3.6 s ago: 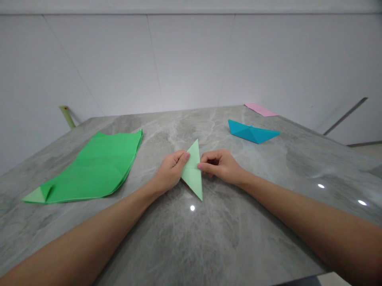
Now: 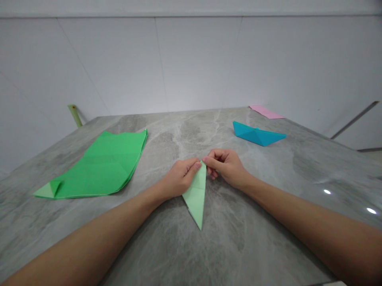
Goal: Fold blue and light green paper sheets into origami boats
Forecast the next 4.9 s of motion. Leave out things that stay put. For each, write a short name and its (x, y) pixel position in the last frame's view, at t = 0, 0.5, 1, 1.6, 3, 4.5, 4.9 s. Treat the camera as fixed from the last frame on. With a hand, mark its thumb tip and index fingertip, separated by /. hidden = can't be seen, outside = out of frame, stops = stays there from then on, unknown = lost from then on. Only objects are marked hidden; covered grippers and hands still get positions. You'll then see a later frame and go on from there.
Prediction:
light green origami paper: (196, 193) (202, 178) (195, 169) (194, 165) (204, 162) (200, 159) (204, 158)
left hand: (202, 164)/(201, 177) (199, 159)/(194, 172) (188, 151)/(184, 166) (180, 146)/(179, 162) (212, 174)/(205, 143) (201, 162)/(200, 142) (208, 168)/(204, 142)
right hand: (201, 162)/(210, 168) (202, 157)/(213, 165) (199, 169)/(213, 174) (215, 192)/(227, 186) (209, 145)/(213, 163) (204, 156)/(196, 145) (203, 160)/(195, 154)

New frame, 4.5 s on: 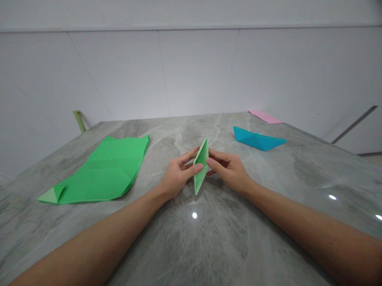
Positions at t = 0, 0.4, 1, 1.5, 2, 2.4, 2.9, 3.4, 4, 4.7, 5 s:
light green origami paper: (201, 164) (206, 163) (202, 169) (202, 169) (206, 161) (207, 163) (205, 164) (194, 183) (197, 189) (203, 169) (204, 163)
left hand: (203, 167)/(202, 147) (210, 173)/(206, 148) (200, 164)/(202, 152) (197, 166)/(203, 166) (209, 168)/(209, 164) (210, 171)/(209, 168) (206, 165)/(205, 167) (191, 153)/(187, 171) (196, 157)/(192, 174) (205, 166)/(202, 171) (207, 169)/(205, 178)
right hand: (206, 161)/(198, 150) (205, 166)/(197, 159) (207, 164)/(198, 152) (203, 158)/(197, 154) (208, 153)/(206, 154) (208, 153)/(207, 153) (205, 156)/(207, 160) (194, 172)/(203, 188) (194, 172)/(205, 188) (204, 158)/(207, 168) (208, 153)/(208, 164)

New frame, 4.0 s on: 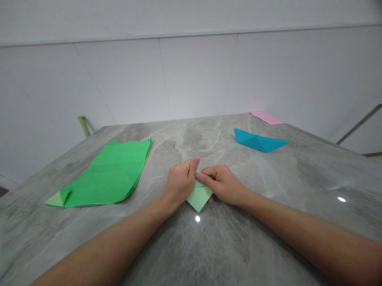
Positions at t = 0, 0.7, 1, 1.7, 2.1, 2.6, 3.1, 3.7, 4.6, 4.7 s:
light green origami paper: (198, 192) (204, 172) (205, 166) (199, 159) (200, 161) (201, 167) (204, 169) stops
left hand: (197, 161)/(193, 177) (206, 169)/(203, 174) (208, 172)/(206, 181) (201, 165)/(201, 179) (207, 172)/(202, 183) (209, 171)/(204, 185) (210, 173)/(202, 194) (203, 170)/(204, 163) (205, 169)/(207, 173) (205, 169)/(208, 173)
right hand: (195, 175)/(206, 191) (205, 161)/(208, 171) (208, 156)/(209, 167) (199, 171)/(203, 176) (204, 169)/(209, 181) (203, 172)/(211, 180) (214, 153)/(219, 168) (212, 166)/(208, 166) (208, 155)/(214, 172) (210, 152)/(213, 171)

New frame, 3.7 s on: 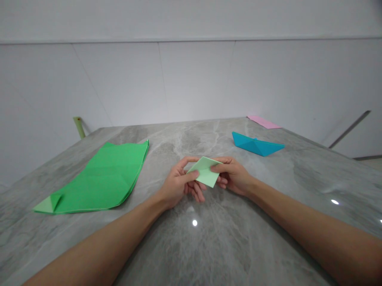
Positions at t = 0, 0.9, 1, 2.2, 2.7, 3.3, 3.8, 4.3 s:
light green origami paper: (205, 171) (205, 172) (205, 172) (203, 170) (196, 186) (195, 179) (196, 177) (206, 162)
left hand: (202, 174)/(203, 167) (204, 173)/(206, 177) (204, 173)/(206, 177) (204, 174)/(203, 189) (202, 170)/(196, 184) (192, 159)/(189, 181) (190, 158)/(191, 184) (203, 178)/(208, 165)
right hand: (211, 170)/(207, 170) (207, 158)/(213, 176) (209, 155)/(212, 175) (198, 174)/(212, 192) (197, 188)/(217, 196) (192, 182)/(210, 196) (193, 185)/(212, 196) (202, 166)/(208, 179)

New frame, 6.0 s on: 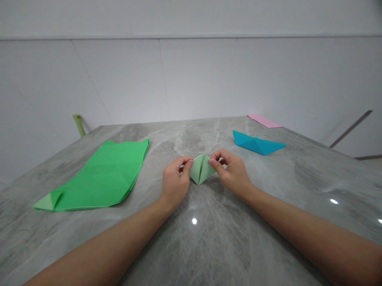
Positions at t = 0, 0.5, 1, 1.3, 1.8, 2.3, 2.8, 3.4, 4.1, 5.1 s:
light green origami paper: (201, 168) (194, 164) (188, 165) (187, 164) (198, 156) (209, 191) (204, 179) (199, 172) (198, 172) (193, 164)
left hand: (192, 162)/(196, 164) (173, 155)/(178, 158) (163, 156)/(168, 161) (159, 154)/(164, 160) (168, 151)/(176, 153) (211, 175)/(212, 186) (203, 167)/(201, 178) (196, 165)/(192, 179) (198, 164)/(194, 175) (190, 160)/(187, 175)
right hand: (211, 161)/(212, 164) (215, 155)/(216, 161) (201, 166)/(210, 151) (202, 171)/(211, 176) (219, 150)/(219, 152) (211, 160)/(214, 162) (205, 160)/(210, 171) (198, 169)/(204, 184) (195, 177)/(203, 189) (193, 180)/(204, 194)

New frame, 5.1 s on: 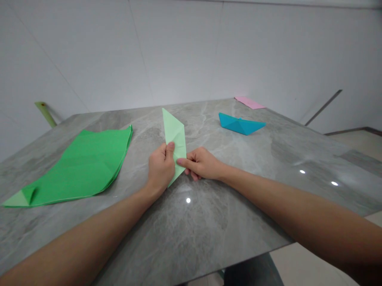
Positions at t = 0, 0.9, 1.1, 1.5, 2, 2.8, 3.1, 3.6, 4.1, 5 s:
light green origami paper: (175, 147) (182, 159) (183, 159) (181, 167) (184, 176) (182, 174) (184, 170) (183, 165) stops
left hand: (172, 144)/(171, 159) (182, 148)/(182, 162) (184, 149)/(185, 163) (186, 150)/(183, 163) (190, 153)/(183, 166) (192, 154)/(186, 168) (191, 152)/(185, 166) (192, 155)/(190, 164) (187, 152)/(186, 161) (185, 149)/(183, 164)
right hand: (176, 162)/(188, 174) (182, 153)/(191, 165) (185, 149)/(193, 163) (188, 147)/(194, 160) (193, 138)/(203, 153) (193, 137)/(201, 154) (189, 141)/(196, 155) (189, 141)/(195, 154) (184, 150)/(193, 162) (186, 141)/(195, 158)

